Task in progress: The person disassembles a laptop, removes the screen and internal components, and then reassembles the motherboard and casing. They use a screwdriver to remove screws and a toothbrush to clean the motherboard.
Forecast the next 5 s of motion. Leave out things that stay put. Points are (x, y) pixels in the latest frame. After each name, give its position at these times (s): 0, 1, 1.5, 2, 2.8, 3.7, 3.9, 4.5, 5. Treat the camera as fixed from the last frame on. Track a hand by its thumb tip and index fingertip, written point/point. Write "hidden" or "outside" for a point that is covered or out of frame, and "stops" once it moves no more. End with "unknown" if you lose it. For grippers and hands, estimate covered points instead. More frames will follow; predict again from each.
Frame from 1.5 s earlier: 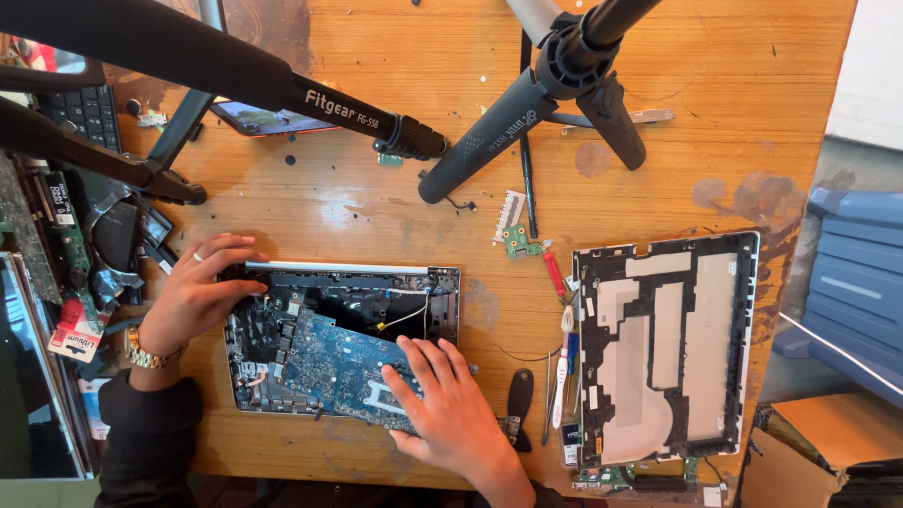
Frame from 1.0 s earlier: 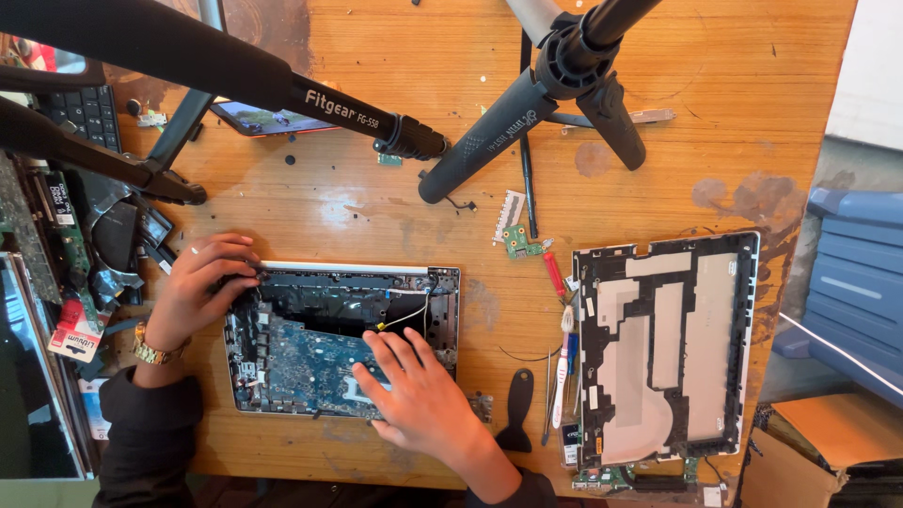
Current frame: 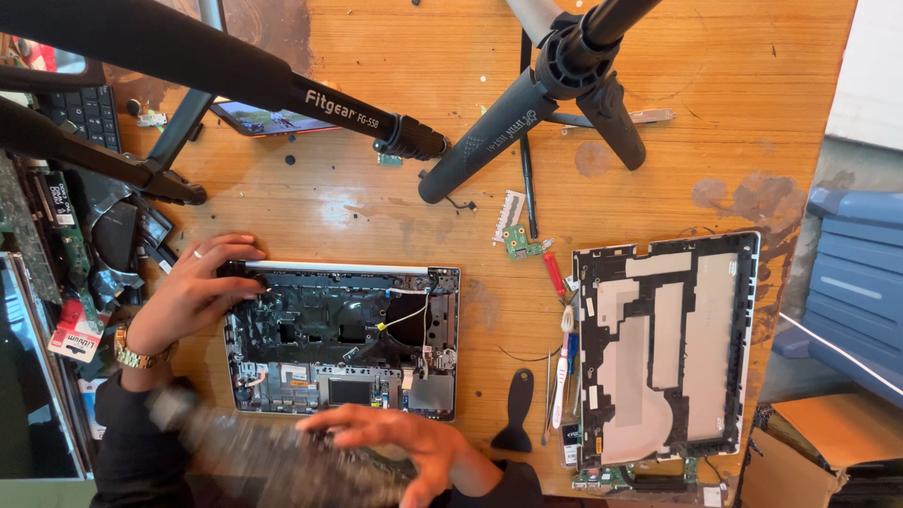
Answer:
blue laptop motherboard: (289, 463) (371, 354) (384, 378) (373, 370) (343, 330) stops
left hand: (248, 297)/(257, 288) (253, 282)/(250, 277) (255, 285)/(249, 275) (254, 299)/(257, 278) (249, 311)/(249, 295) (255, 307)/(255, 290) (254, 303)/(254, 289) (263, 303)/(258, 283) (260, 328)/(258, 309)
right hand: outside/(333, 437) (411, 407)/(363, 385) (412, 399)/(392, 368) (379, 406)/(390, 375) (339, 390)/(334, 360) (330, 373)/(328, 352) (334, 367)/(327, 346) (463, 331)/(466, 323) (449, 332)/(462, 344)

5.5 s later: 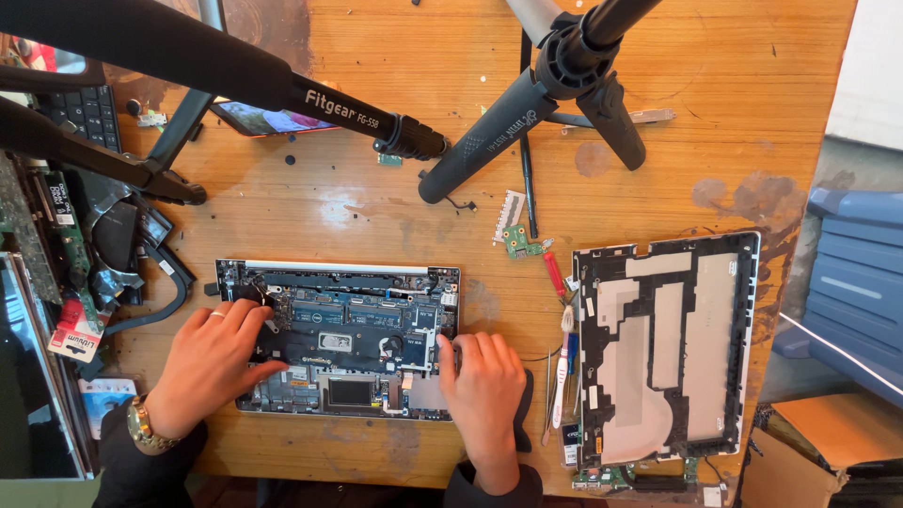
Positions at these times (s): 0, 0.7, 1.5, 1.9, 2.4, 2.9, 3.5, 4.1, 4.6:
blue laptop motherboard: (343, 327) (340, 329) (340, 335) (343, 339) (348, 356) (331, 443) (282, 467) (241, 469) (313, 363)
left hand: (282, 369)/(268, 307) (275, 361)/(258, 305) (270, 356)/(242, 313) (274, 366)/(243, 320) (273, 380)/(232, 342) (267, 415)/(238, 377) (278, 461)/(261, 413) (263, 449)/(287, 393) (175, 367)/(201, 336)
right hand: (440, 338)/(458, 351) (446, 337)/(458, 353) (431, 361)/(451, 366) (438, 374)/(466, 370) (449, 398)/(459, 350) (508, 473)/(414, 467) (299, 491)/(280, 446) (275, 467)/(281, 430) (381, 388)/(366, 353)

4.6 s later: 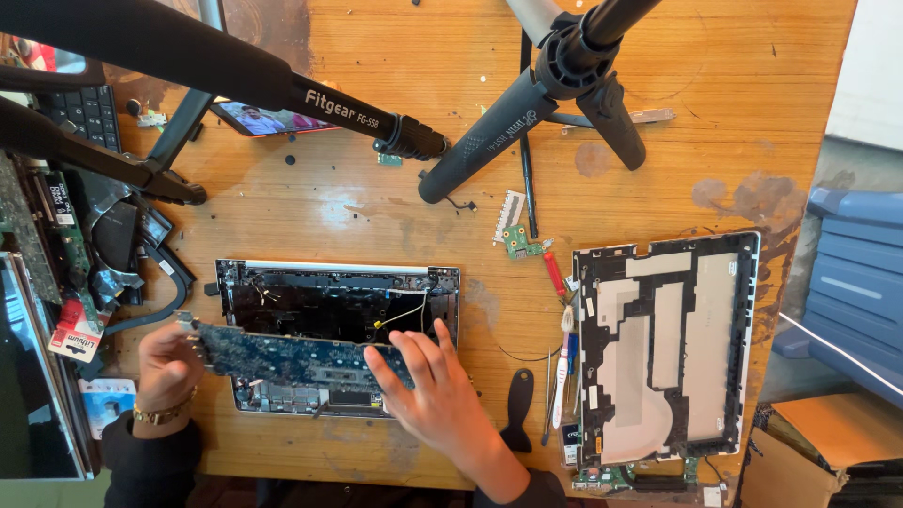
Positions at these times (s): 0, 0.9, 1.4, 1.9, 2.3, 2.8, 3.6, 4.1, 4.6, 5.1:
blue laptop motherboard: (313, 361) (338, 359) (336, 358) (336, 358) (336, 360) (330, 354) (318, 361) (332, 373) (307, 341) (347, 272)
left hand: (174, 366)/(201, 334) (240, 348)/(243, 331) (239, 351)/(239, 330) (238, 352)/(241, 330) (237, 353)/(240, 333) (233, 353)/(231, 335) (212, 349)/(212, 331) (224, 357)/(238, 329) (220, 338)/(213, 324) (223, 299)/(217, 289)
right hand: (381, 386)/(366, 352) (383, 402)/(376, 334) (269, 318)/(269, 308) (259, 317)/(261, 314) (244, 305)/(245, 301) (239, 302)/(237, 294) (247, 306)/(243, 285) (310, 399)/(289, 360) (298, 363)/(275, 331) (334, 259)/(313, 231)

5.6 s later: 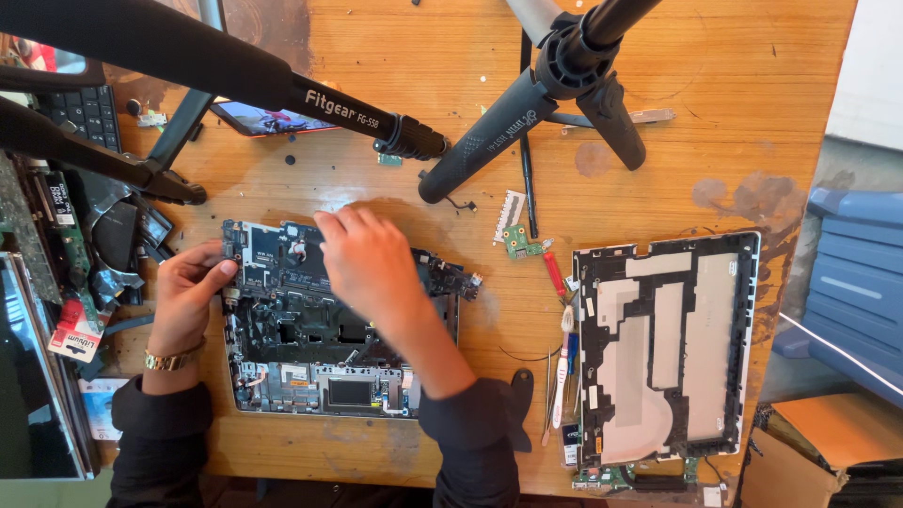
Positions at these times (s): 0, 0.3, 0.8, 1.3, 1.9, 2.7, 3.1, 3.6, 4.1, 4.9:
right hand: (325, 243)/(317, 213) (265, 331)/(266, 323) (251, 314)/(260, 318) (253, 315)/(255, 311) (244, 309)/(243, 307) (253, 306)/(253, 294) (255, 301)/(250, 289) (256, 302)/(257, 298) (255, 300)/(257, 297) (260, 298)/(265, 305)

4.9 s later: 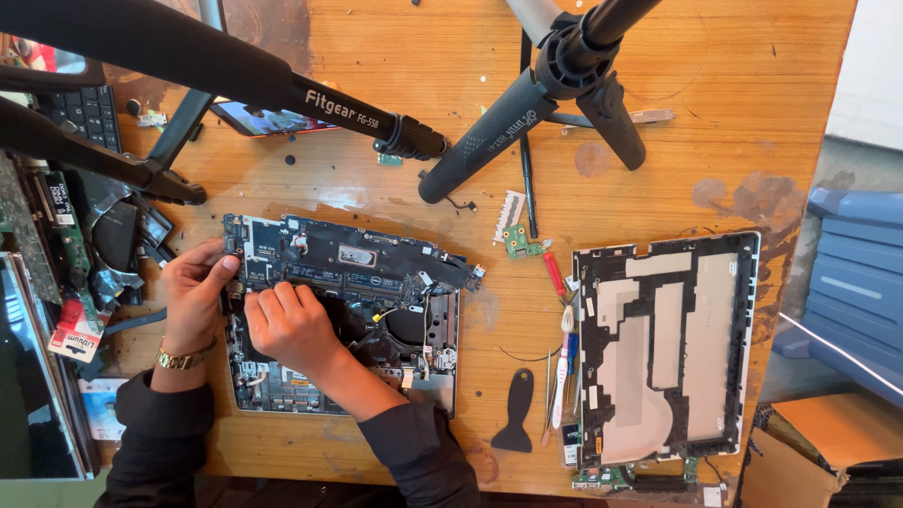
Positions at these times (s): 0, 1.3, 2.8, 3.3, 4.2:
right hand: (260, 298)/(265, 305) (259, 298)/(261, 297) (246, 299)/(245, 294) (229, 300)/(213, 276) (279, 310)/(280, 303)

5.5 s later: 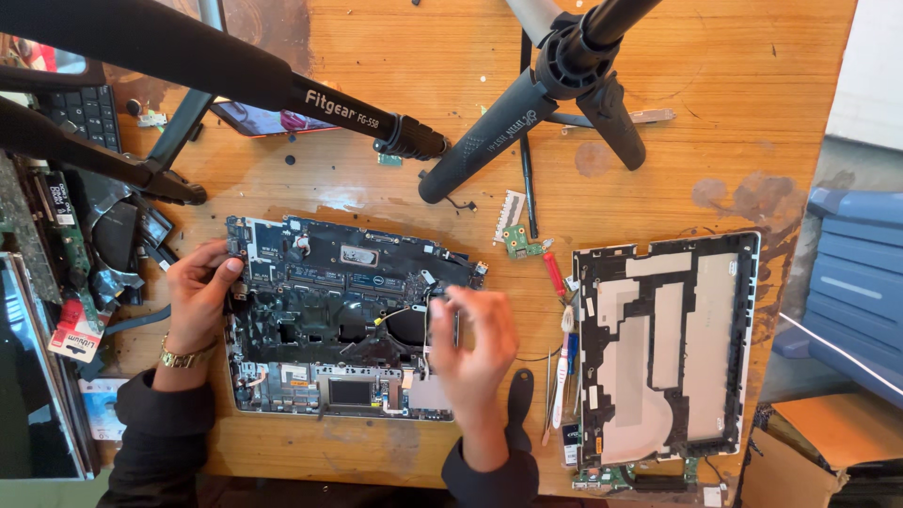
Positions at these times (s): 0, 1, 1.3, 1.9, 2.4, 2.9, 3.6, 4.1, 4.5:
blue laptop motherboard: (346, 261) (341, 271) (332, 289) (335, 282) (331, 282) (324, 303) (332, 345) (330, 339) (323, 340)
left hand: (238, 260)/(243, 244) (225, 264)/(231, 251) (215, 277)/(219, 265) (211, 267)/(221, 264) (212, 278)/(212, 258) (214, 293)/(203, 280) (202, 335)/(209, 316) (222, 313)/(217, 299) (210, 305)/(205, 302)
right hand: (436, 300)/(452, 291) (457, 285)/(473, 276) (453, 308)/(475, 300) (444, 299)/(476, 269) (420, 312)/(458, 271) (444, 330)/(456, 285) (444, 370)/(440, 353) (406, 352)/(426, 336) (389, 378)/(408, 343)

